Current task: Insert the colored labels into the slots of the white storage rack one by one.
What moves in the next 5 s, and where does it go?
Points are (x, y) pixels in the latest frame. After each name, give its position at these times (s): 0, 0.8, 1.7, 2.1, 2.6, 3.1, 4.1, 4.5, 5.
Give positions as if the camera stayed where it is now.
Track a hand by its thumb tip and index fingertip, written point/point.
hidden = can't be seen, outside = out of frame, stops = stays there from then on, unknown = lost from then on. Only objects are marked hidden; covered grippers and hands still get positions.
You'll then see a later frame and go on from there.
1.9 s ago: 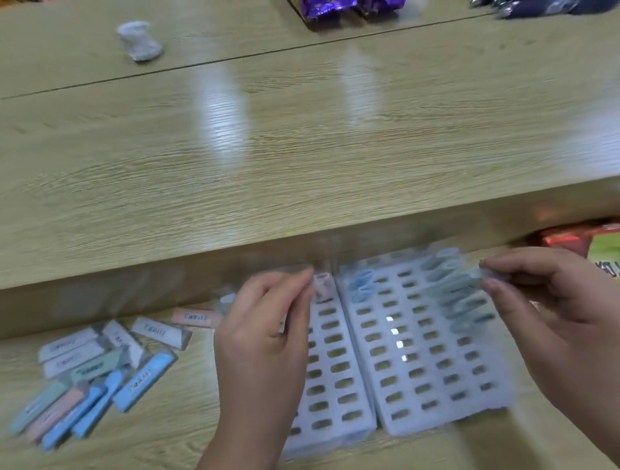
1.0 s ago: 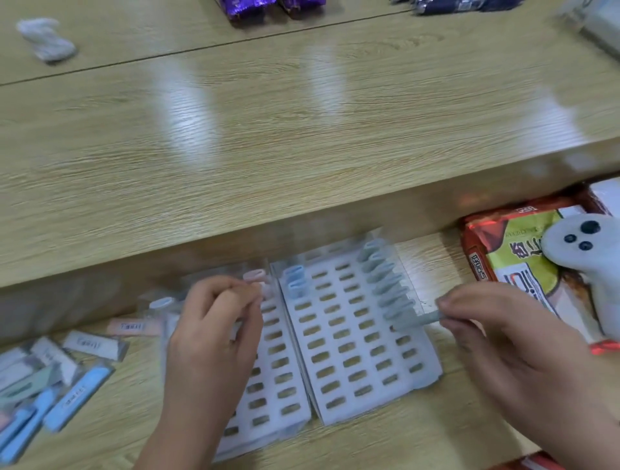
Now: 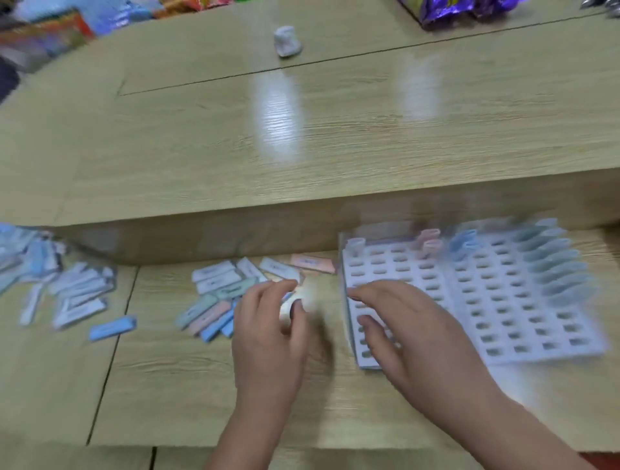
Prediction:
blue label: (274, 308) (268, 320) (503, 287) (484, 259) (474, 255) (466, 261) stops
blue label: (217, 326) (221, 313) (393, 273) (473, 250) (471, 263) (457, 273) (469, 270) stops
white label: (251, 270) (251, 270) (251, 270) (251, 270) (251, 270) (251, 270) (251, 270) (251, 270) (273, 294)
left hand: (296, 304)/(295, 282) (221, 320)/(213, 309) (388, 269)/(402, 248) (479, 255)/(486, 233) (470, 266)/(472, 248) (464, 280)/(464, 274) (274, 336)/(272, 338) (258, 318)/(251, 311) (259, 300)/(256, 291)
right hand: (364, 322)/(349, 294) (277, 315)/(276, 296) (521, 293)/(530, 277) (504, 263)/(502, 251) (488, 255)/(485, 247) (511, 268)/(476, 262) (258, 282)/(258, 270) (270, 284)/(280, 267) (295, 276)/(293, 270)

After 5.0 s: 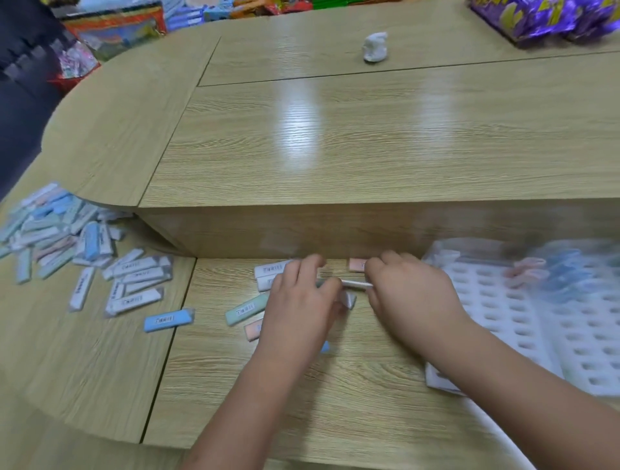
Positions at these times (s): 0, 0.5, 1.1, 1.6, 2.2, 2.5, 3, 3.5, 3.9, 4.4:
blue label: (325, 346) (325, 346) (325, 346) (325, 346) (325, 346) (325, 346) (322, 344) (317, 343) (409, 307) outside
white label: (355, 284) (454, 249) (459, 267) (455, 270) (438, 267) (441, 255) (444, 257) stops
white label: (346, 298) (352, 263) (451, 269) (445, 274) (438, 276) (448, 270) stops
pink label: (255, 329) (255, 329) (255, 329) (255, 329) (255, 329) (255, 329) (255, 329) (291, 325) (342, 286) (530, 273)
left hand: (332, 303)/(330, 294) (343, 274)/(350, 259) (448, 273)/(458, 263) (436, 278)/(441, 266) (432, 282)/(438, 264) (435, 272)/(434, 258) (350, 286)/(346, 275) (291, 326)/(289, 316) (345, 274)/(349, 274) (538, 258)/(552, 254)
right hand: (374, 282)/(371, 275) (485, 240)/(470, 216) (479, 270)/(481, 266) (474, 271)/(471, 263) (466, 278)/(449, 262) (469, 275)/(447, 248) (424, 274)/(411, 259) (325, 338)/(329, 322) (430, 310)/(423, 301) outside

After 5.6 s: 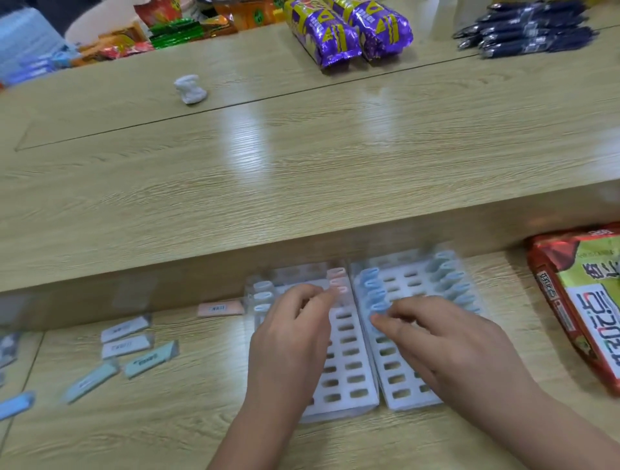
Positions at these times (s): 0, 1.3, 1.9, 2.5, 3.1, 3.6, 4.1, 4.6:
pink label: (221, 309) (161, 358) (215, 342) (415, 321) (351, 297) (343, 305) stops
green label: (151, 360) (108, 372) (109, 343) (319, 304) (312, 312) (299, 324) stops
left hand: (316, 317)/(329, 292) (123, 364)/(110, 375) (126, 346)/(120, 343) (315, 304)/(314, 298) (305, 308)/(307, 298) (292, 319)/(293, 304) stops
right hand: (413, 345)/(381, 318) (167, 360)/(169, 343) (247, 331)/(223, 312) (441, 330)/(438, 286) (366, 294)/(363, 278) (361, 303)/(346, 288) (369, 308)/(342, 290) (353, 311)/(349, 303)

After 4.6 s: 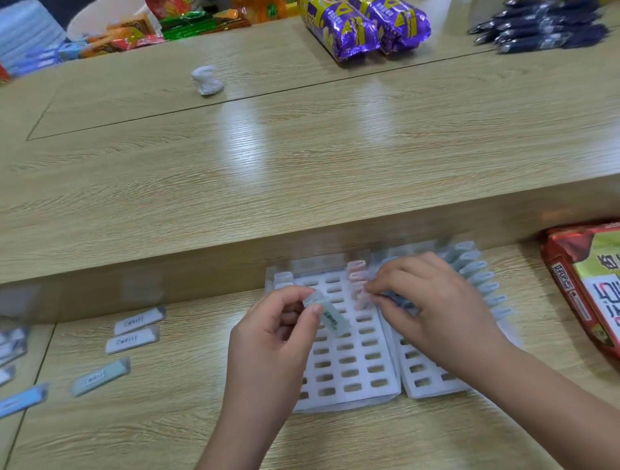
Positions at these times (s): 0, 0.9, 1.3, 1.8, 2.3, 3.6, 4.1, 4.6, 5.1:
green label: (327, 313) (528, 305) (518, 315) (508, 327) hidden hidden hidden (488, 336) (488, 336)
white label: (139, 321) (139, 321) (139, 321) (139, 321) (139, 321) (214, 345) (350, 335) (293, 311) (286, 310)
white label: (131, 340) (131, 340) (131, 340) (131, 340) (131, 340) (145, 330) (271, 308) (285, 310) (279, 316)
left hand: (318, 309)/(318, 293) (426, 300)/(416, 278) (405, 317)/(411, 289) (410, 325)/(413, 291) (208, 327)/(206, 300) (142, 316)/(148, 322) (266, 308)/(272, 303) (286, 309)/(284, 295) (258, 321)/(277, 302)
right hand: (377, 300)/(372, 293) (516, 314)/(541, 289) (526, 325)/(530, 311) (522, 335)/(511, 332) (281, 333)/(276, 319) (228, 357)/(209, 344) (357, 341)/(359, 320) (305, 319)/(300, 306) (309, 336)/(289, 315)

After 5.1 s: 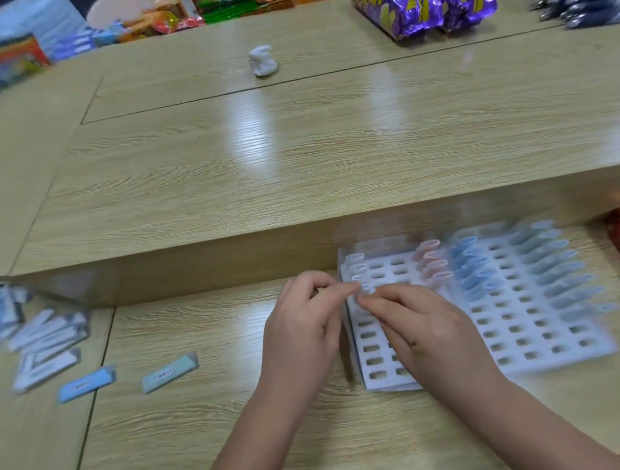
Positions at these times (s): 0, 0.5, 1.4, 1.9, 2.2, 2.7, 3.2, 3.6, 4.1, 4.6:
white label: (356, 297) hidden hidden hidden hidden (377, 301) stops
green label: (170, 372) (170, 372) (202, 347) (457, 342) (544, 300) outside outside outside outside (615, 317)
blue label: (86, 384) (86, 384) (131, 340) (359, 302) (425, 282) (524, 278) (508, 284) (514, 291) (515, 286) (498, 293)
left hand: (332, 302)/(353, 283) (153, 354)/(158, 332) (136, 340)/(137, 335) (357, 289)/(359, 284) (419, 274)/(422, 264) (516, 281)/(527, 266) (500, 291)/(512, 278) (510, 293)/(510, 281) (505, 291)/(499, 274) (491, 296)/(489, 292)
right hand: (384, 317)/(365, 295) (222, 367)/(214, 340) (213, 349)/(192, 337) (467, 345)/(476, 317) (573, 302)/(574, 274) outside outside outside outside outside/(617, 318)

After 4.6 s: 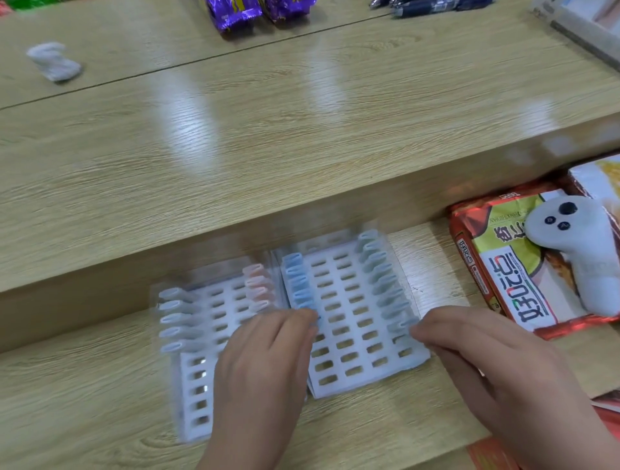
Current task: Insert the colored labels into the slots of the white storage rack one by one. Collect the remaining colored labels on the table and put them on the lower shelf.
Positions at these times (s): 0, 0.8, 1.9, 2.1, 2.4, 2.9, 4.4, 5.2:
blue label: (311, 318) (304, 332) hidden hidden hidden hidden hidden hidden
left hand: (307, 321)/(309, 315) (237, 386)/(234, 347) unknown
right hand: (439, 342)/(416, 331) (367, 397)/(340, 366) unknown

